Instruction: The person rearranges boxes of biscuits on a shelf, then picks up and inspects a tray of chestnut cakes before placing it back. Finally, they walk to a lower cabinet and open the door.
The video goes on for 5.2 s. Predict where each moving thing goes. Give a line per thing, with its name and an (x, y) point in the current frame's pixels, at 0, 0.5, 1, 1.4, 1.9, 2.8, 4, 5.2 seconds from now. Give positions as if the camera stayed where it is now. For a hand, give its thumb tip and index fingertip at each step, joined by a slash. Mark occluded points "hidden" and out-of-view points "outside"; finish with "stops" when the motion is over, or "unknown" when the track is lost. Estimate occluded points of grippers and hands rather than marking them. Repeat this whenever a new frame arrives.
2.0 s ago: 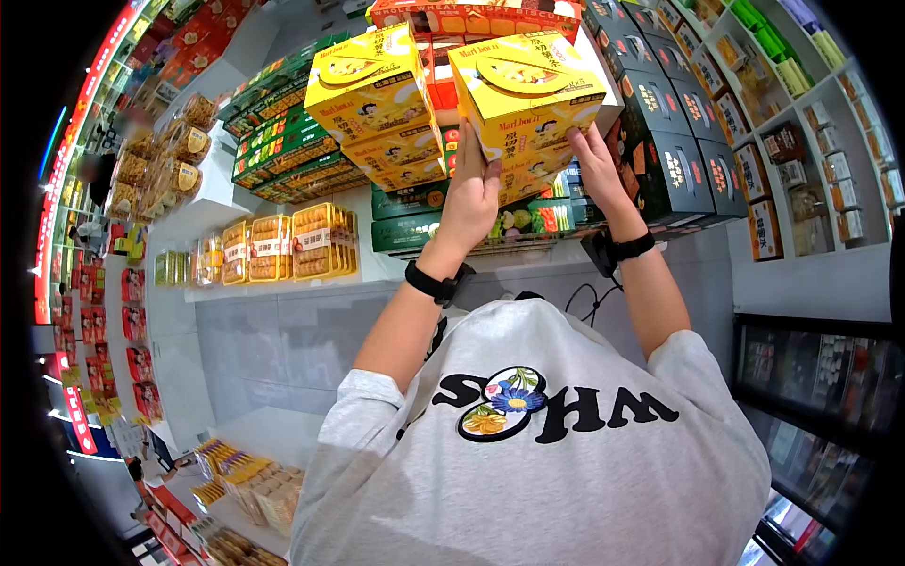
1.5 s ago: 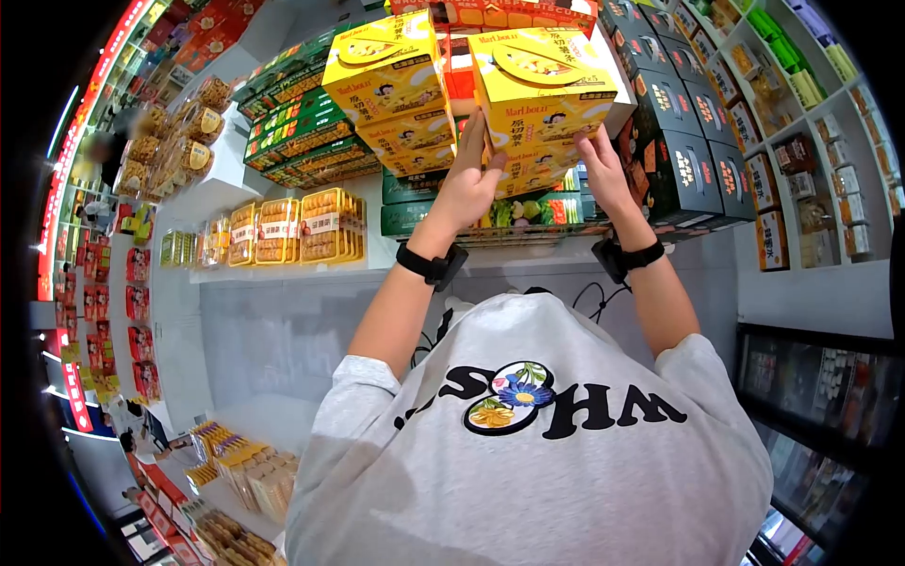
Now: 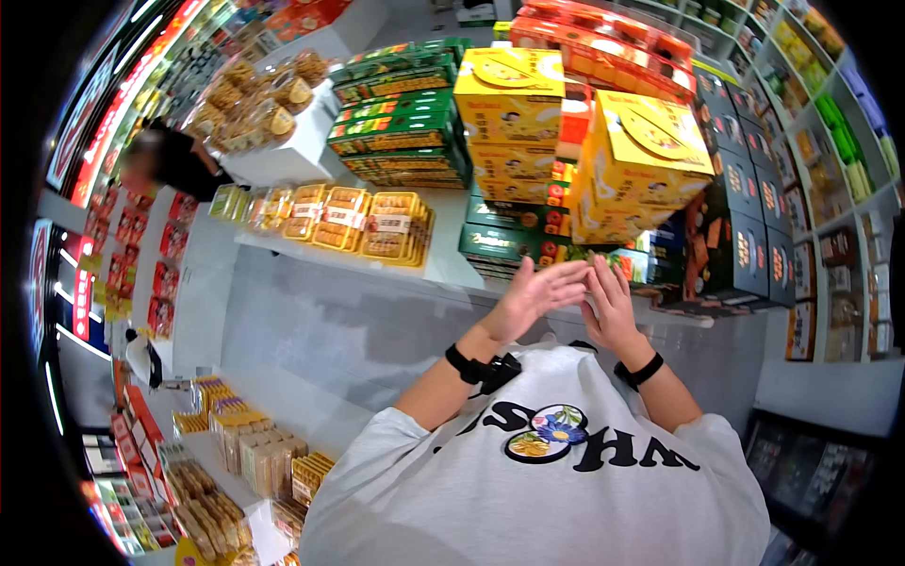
left hand: (525, 255)/(585, 262) (549, 231)/(564, 219) (605, 219)/(598, 179) (609, 224)/(598, 183) (589, 220)/(585, 203) (595, 216)/(587, 194) (591, 222)/(571, 209) (584, 172)/(601, 179)
right hand: (587, 302)/(588, 270) (669, 243)/(679, 217) (689, 205)/(678, 185) (685, 203)/(674, 183) (673, 215)/(654, 205) (666, 213)/(654, 207) (660, 233)/(651, 231) (677, 200)/(653, 198)

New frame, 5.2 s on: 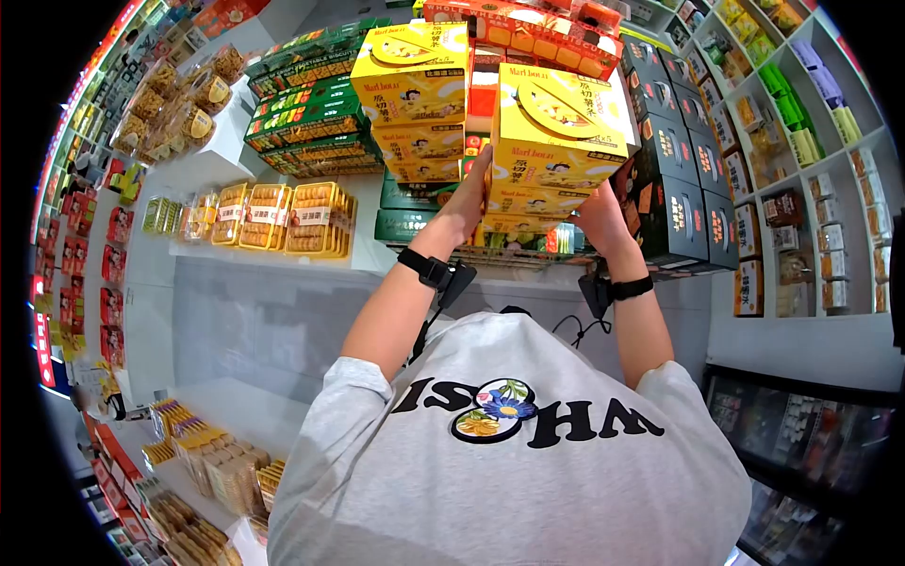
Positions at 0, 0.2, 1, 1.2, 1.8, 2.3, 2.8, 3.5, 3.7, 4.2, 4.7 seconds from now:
stack of yellow snack boxes: (554, 141) (557, 151) (297, 265) (292, 266) (369, 281) (376, 276) (369, 265) (343, 228) (343, 217) (350, 188) (358, 180)
left hand: (490, 146)/(514, 152) (488, 156)/(513, 163) (240, 263)/(271, 245) (241, 255)/(271, 243) (336, 281)/(352, 281) (348, 283)/(359, 282) (330, 261)/(350, 264) (337, 250)/(352, 242) (332, 237)/(350, 229) (339, 209)/(356, 202) (349, 205)/(366, 200)
right hand: (598, 168)/(574, 168) (593, 186)/(570, 180) (339, 271)/(336, 255) (329, 269)/(326, 259) (385, 276)/(377, 280) (391, 270)/(381, 270) (395, 274)/(393, 274) (336, 257)/(323, 235) (334, 246)/(327, 222) (337, 211)/(334, 191) (339, 192)/(338, 176)

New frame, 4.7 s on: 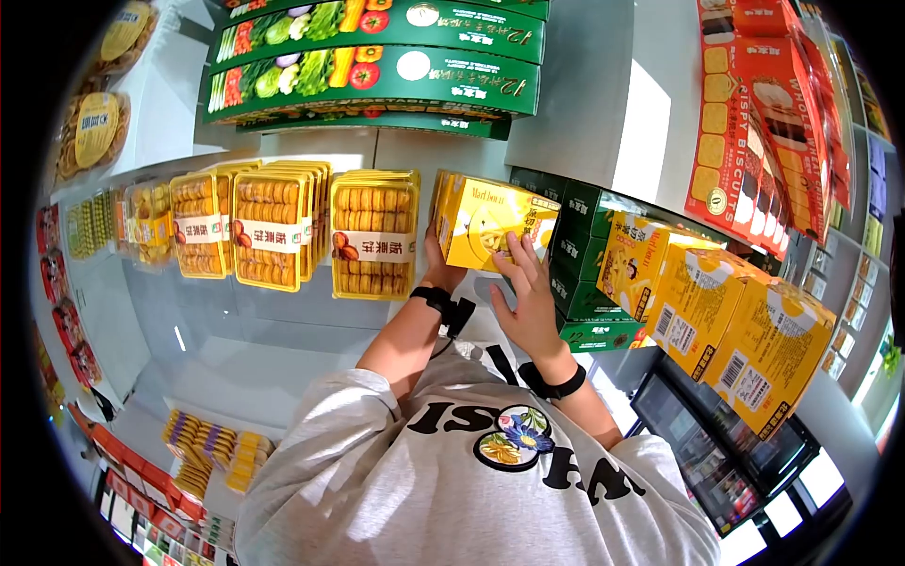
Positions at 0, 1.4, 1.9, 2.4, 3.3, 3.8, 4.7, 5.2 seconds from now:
stack of yellow snack boxes: (718, 314) (718, 314) (718, 314) (718, 314) (737, 290) (729, 271) (675, 357) (528, 454)
left hand: (441, 220)/(464, 208) (459, 217)/(488, 213) (437, 221)/(482, 215) (490, 337)/(512, 310) (654, 340)/(647, 321) (657, 321)/(632, 271) (568, 411)/(568, 368) (429, 429)/(441, 381)
right hand: (499, 286)/(499, 259) (504, 272)/(503, 242) (507, 289)/(513, 256) (596, 407)/(600, 382) (698, 331)/(702, 316) (734, 316)/(709, 276) (677, 380)/(665, 344) (571, 445)/(548, 429)

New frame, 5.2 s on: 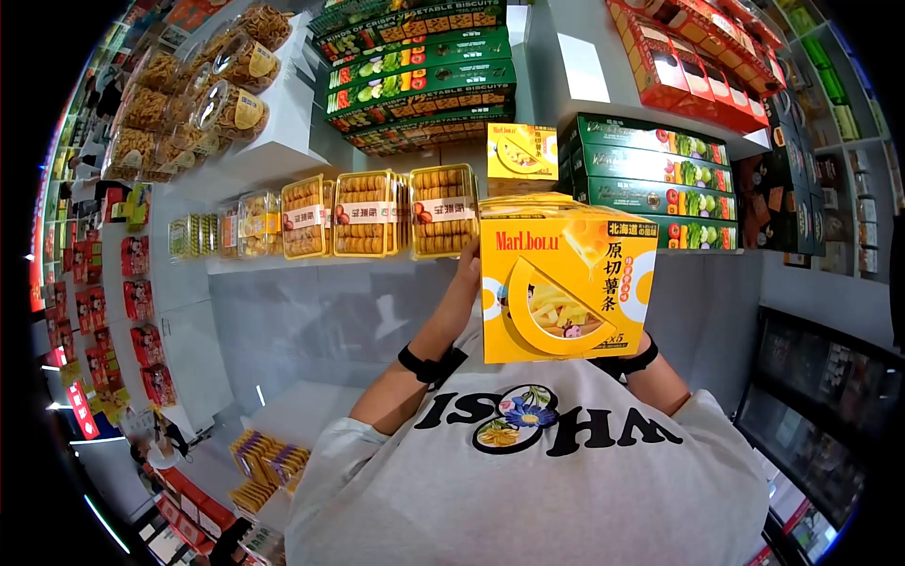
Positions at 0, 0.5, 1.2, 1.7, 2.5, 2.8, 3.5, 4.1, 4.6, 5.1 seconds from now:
stack of yellow snack boxes: (566, 280) (547, 283) (538, 258) (542, 239) (533, 220) (524, 214) stops
left hand: (473, 261)/(489, 249) (483, 279)/(492, 270) (489, 247)/(494, 242) (486, 248)/(500, 244) (483, 241)/(498, 243) (477, 230)/(486, 235) (494, 213)/(493, 218) (479, 227)/(480, 235) (498, 257)/(499, 267) (534, 305)/(535, 310)
right hand: (614, 285)/(585, 269) (585, 279)/(562, 270) (562, 263)/(548, 257) (554, 254)/(544, 251) (553, 235)/(543, 236) (558, 266)/(551, 268) (579, 344)/(575, 341) (644, 435)/(663, 417) outside outside

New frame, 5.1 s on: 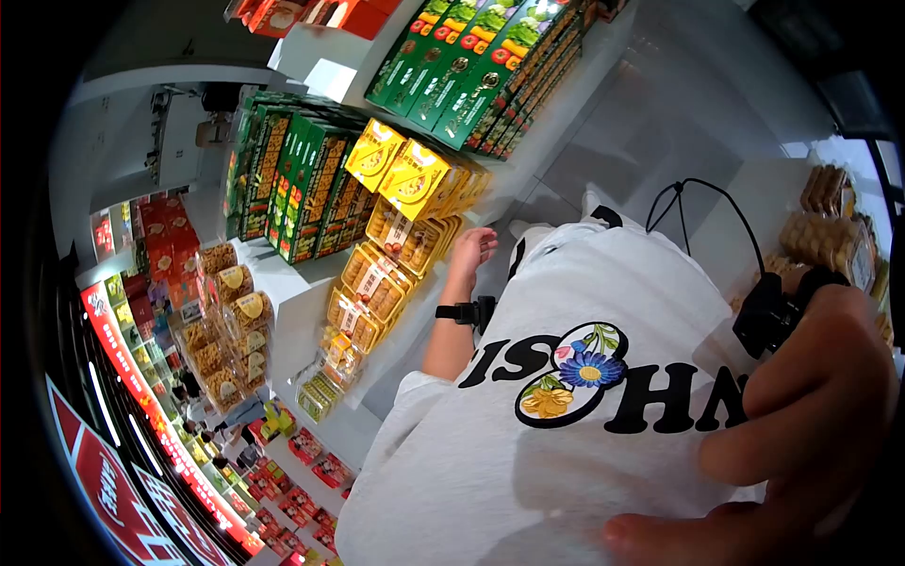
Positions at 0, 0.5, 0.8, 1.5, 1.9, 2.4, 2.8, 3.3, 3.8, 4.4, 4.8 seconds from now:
stack of yellow snack boxes: (427, 181) (427, 181) (427, 181) (422, 179) (424, 181) (422, 181) (411, 183) stops
yellow tray of chestnut cakes: (400, 232) (400, 232) (400, 232) (400, 232) (400, 232) (400, 232) (400, 232) (400, 232) (400, 232) (396, 233) (372, 238)
left hand: (481, 229)/(491, 231) (449, 260)/(464, 260) (416, 249)/(430, 245) (408, 209)/(434, 209) (419, 211)/(442, 212) (421, 210)/(440, 210) (402, 220)/(421, 222) (408, 297)/(413, 296) (384, 361)/(391, 365) (357, 375)/(366, 379) (350, 367)/(359, 369)
right hand: (677, 528)/outside (521, 185)/(512, 174) (465, 189)/(475, 169) (439, 166)/(455, 162) (440, 169)/(452, 168) (435, 163)/(445, 169) (441, 171)/(459, 175) (447, 227)/(467, 219) (429, 238)/(440, 239) (420, 237)/(426, 235) (392, 240)/(399, 235)

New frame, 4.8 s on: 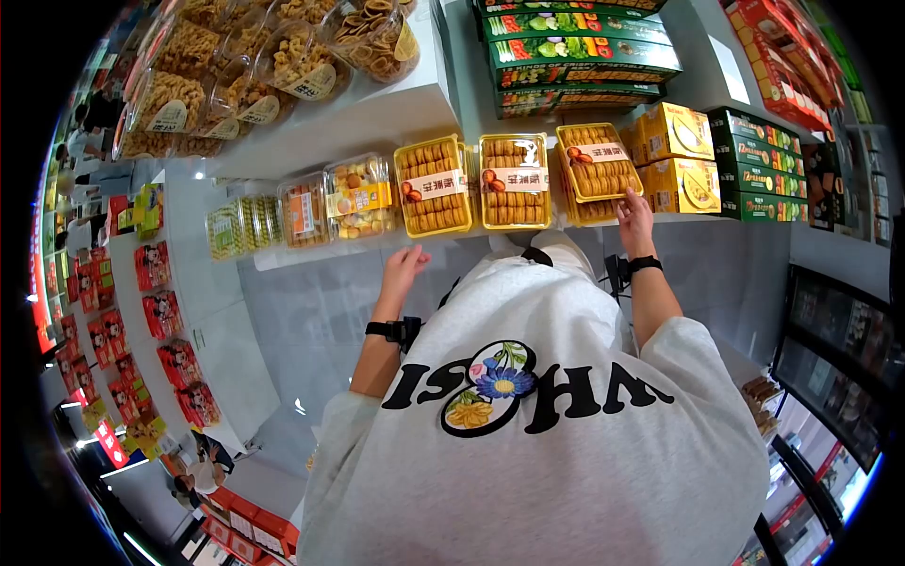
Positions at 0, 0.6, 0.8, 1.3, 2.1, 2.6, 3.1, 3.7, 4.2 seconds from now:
yellow tray of chestnut cakes: (598, 160) (597, 164) (599, 157) (540, 189) (516, 199) (513, 198) (514, 211) (498, 223) (486, 237)
left hand: (417, 246)/(424, 258) (427, 234)/(433, 240) (438, 220)/(446, 225) (447, 188)/(467, 185) (436, 212)/(448, 205) (455, 226)/(452, 203) (433, 221)/(418, 199) (423, 239)/(390, 239) (418, 255)/(386, 268)
right hand: (630, 190)/(630, 191) (637, 198)/(639, 188) (649, 195)/(649, 178) (626, 182)/(609, 156) (586, 199)/(578, 170) (578, 209)/(575, 170) (589, 216)/(602, 192) (604, 203)/(632, 194) (590, 210)/(626, 187)

